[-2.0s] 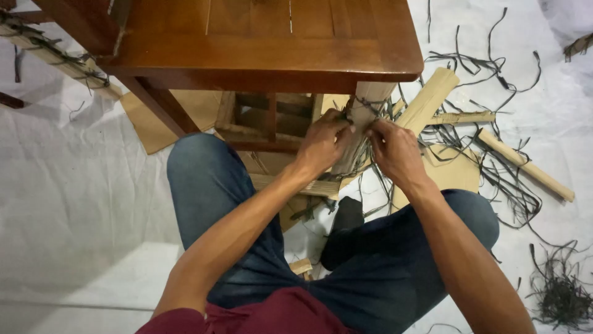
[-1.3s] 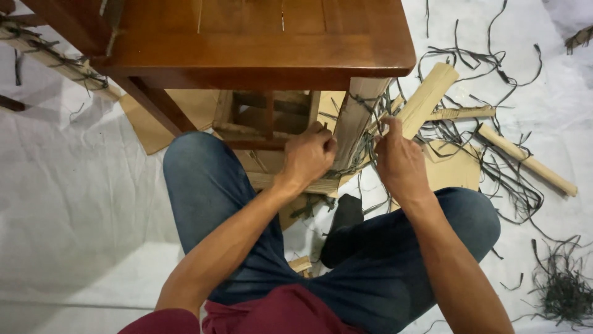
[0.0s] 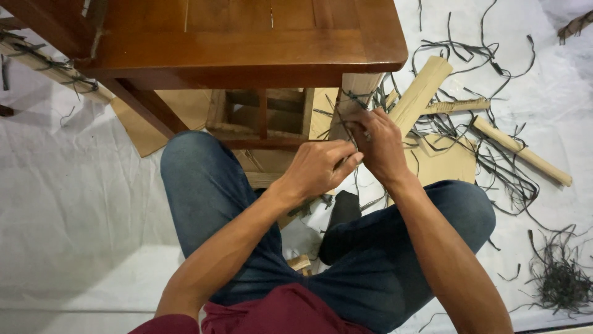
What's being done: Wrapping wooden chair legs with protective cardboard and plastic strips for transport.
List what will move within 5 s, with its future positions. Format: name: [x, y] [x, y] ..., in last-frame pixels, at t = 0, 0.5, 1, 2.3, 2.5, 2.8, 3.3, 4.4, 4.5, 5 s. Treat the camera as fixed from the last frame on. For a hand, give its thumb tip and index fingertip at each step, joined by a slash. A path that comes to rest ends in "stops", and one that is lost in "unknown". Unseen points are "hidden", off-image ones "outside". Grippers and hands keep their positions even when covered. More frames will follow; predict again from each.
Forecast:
black plastic strip: [347, 129] [346, 118] [348, 119] [355, 114] [354, 114] [353, 115] [353, 116] [350, 119] stops
left hand: [359, 159]/[351, 157] [337, 110]/[342, 113] [343, 116]/[342, 112] [320, 105]/[325, 108] [321, 107]/[324, 108] [323, 102]/[327, 105] [345, 119]/[340, 112] [345, 118]/[346, 124] stops
right hand: [351, 126]/[349, 116] [350, 131]/[342, 122] [354, 128]/[357, 126] [375, 118]/[371, 118] [364, 123]/[365, 121] [367, 119]/[366, 131] [360, 120]/[362, 126] [339, 138]/[335, 147] [340, 138]/[336, 146] [345, 134]/[340, 135]

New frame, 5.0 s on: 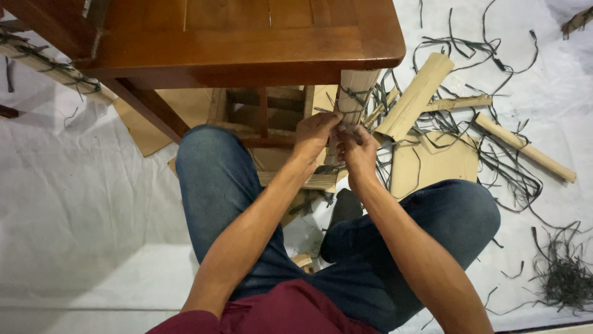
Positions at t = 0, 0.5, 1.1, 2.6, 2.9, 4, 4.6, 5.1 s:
black plastic strip: hidden hidden hidden hidden hidden [343, 167] [357, 152] [365, 98]
left hand: [340, 118]/[340, 120] [339, 117]/[338, 117] [339, 119]/[333, 115] [327, 116]/[324, 110] [325, 117]/[321, 109] [303, 121]/[300, 113] [303, 123]/[301, 116] [307, 119]/[308, 105]
right hand: [342, 132]/[337, 133] [346, 120]/[342, 126] [345, 121]/[341, 123] [346, 123]/[347, 125] [354, 123]/[354, 124] [328, 174]/[333, 167] [357, 155]/[361, 149] [376, 95]/[374, 92]

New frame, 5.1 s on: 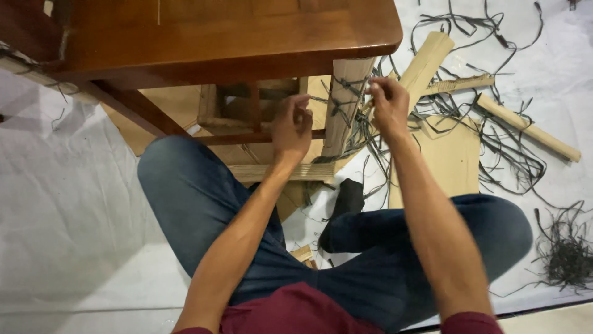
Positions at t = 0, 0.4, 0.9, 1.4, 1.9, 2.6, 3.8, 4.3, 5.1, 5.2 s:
black plastic strip: [367, 86] [365, 90] [359, 114] [348, 129] [331, 134] [332, 134] [335, 128] [337, 129] [351, 122] [345, 121]
left hand: [307, 112]/[308, 98] [322, 105]/[322, 76] [324, 103]/[325, 102] [320, 121]/[319, 120] [316, 144]/[323, 136] [330, 150]/[329, 144] [330, 123]/[325, 129] [332, 124]/[332, 133] [306, 114]/[309, 114] [308, 113]/[311, 115]
right hand: [379, 83]/[376, 80] [366, 92]/[361, 98] [370, 112]/[366, 114] [352, 146]/[356, 142] [335, 146]/[336, 139] [337, 142]/[331, 134] [339, 138]/[342, 132] [340, 138]/[344, 132] [378, 121]/[382, 121] [380, 123]/[391, 112]

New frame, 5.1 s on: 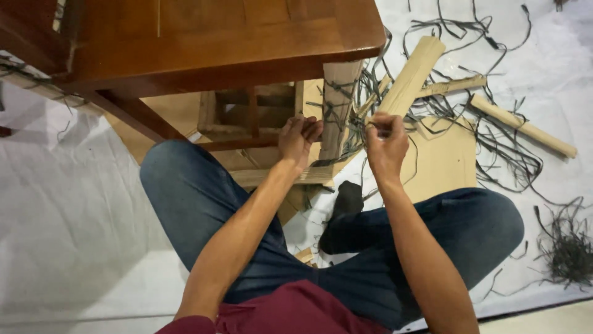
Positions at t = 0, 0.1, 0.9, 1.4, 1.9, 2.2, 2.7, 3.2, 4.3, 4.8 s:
black plastic strip: [345, 124] [339, 124] [334, 122] [330, 123] [329, 123] [329, 125] [329, 123] [330, 122] [326, 123] [334, 122]
left hand: [302, 118]/[305, 119] [303, 118]/[306, 120] [325, 124]/[321, 123] [325, 119]/[321, 119] [324, 121]/[326, 124] [326, 124]/[326, 128] [323, 122]/[320, 122] [325, 124]/[323, 119] [314, 120]/[310, 116] [309, 118]/[306, 113]
right hand: [370, 122]/[374, 122] [371, 124]/[381, 113] [348, 121]/[347, 131] [338, 134]/[332, 136] [321, 136]/[318, 140] [328, 130]/[322, 134] [335, 127]/[327, 131] [336, 122]/[329, 130] [342, 125]/[335, 129] [377, 134]/[376, 134]

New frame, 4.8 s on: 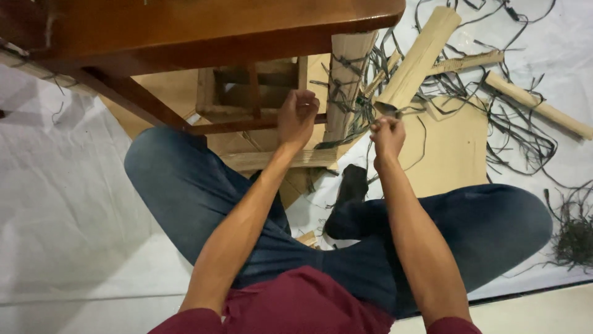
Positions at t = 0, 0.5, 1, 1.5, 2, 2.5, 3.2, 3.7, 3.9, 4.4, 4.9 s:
black plastic strip: hidden [369, 154] [367, 155] [377, 107] [361, 98] [362, 103] [359, 113] [347, 127] [344, 132] [335, 135] [335, 128]
left hand: [316, 102]/[312, 96] [326, 101]/[324, 91] [324, 103]/[322, 93] [320, 101]/[319, 92] [315, 104]/[325, 79] [324, 102]/[330, 81] [315, 96]/[318, 92] [320, 124]/[322, 119] [322, 133]/[329, 124] [325, 135]/[327, 130] [331, 136]/[330, 137]
right hand: [386, 118]/[385, 119] [366, 158]/[368, 160] [355, 160]/[361, 165] [383, 104]/[383, 101] [361, 99]/[360, 94] [365, 95]/[361, 93] [367, 105]/[364, 110] [359, 127]/[361, 128] [357, 128]/[358, 125] [346, 131]/[344, 124] [338, 125]/[339, 119]

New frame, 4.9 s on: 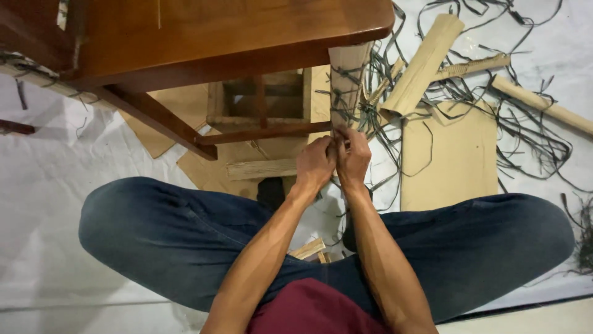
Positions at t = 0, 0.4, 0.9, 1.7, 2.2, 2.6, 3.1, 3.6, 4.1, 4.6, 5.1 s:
black plastic strip: [336, 137] [335, 134] [332, 132] [332, 130] [339, 123] hidden hidden hidden hidden hidden hidden
black plastic strip: hidden hidden hidden hidden hidden hidden [389, 153] [354, 92] [353, 110] [344, 130] [331, 134]
left hand: [332, 146]/[332, 146] [336, 143]/[332, 137] [323, 132]/[328, 126] [328, 131]/[330, 126] [321, 128]/[323, 124] [318, 120]/[317, 117] [310, 120]/[308, 114] [301, 108]/[301, 100] [322, 112]/[322, 107] [318, 123]/[318, 123] [316, 144]/[321, 137]
right hand: [339, 135]/[339, 129] [336, 140]/[332, 130] [332, 139]/[332, 133] [334, 135]/[333, 132] [361, 125]/[361, 123] [387, 157]/[388, 157] [394, 158]/[400, 162] [361, 90]/[358, 83] [354, 106]/[351, 101] [356, 132]/[359, 132] [339, 149]/[340, 143]

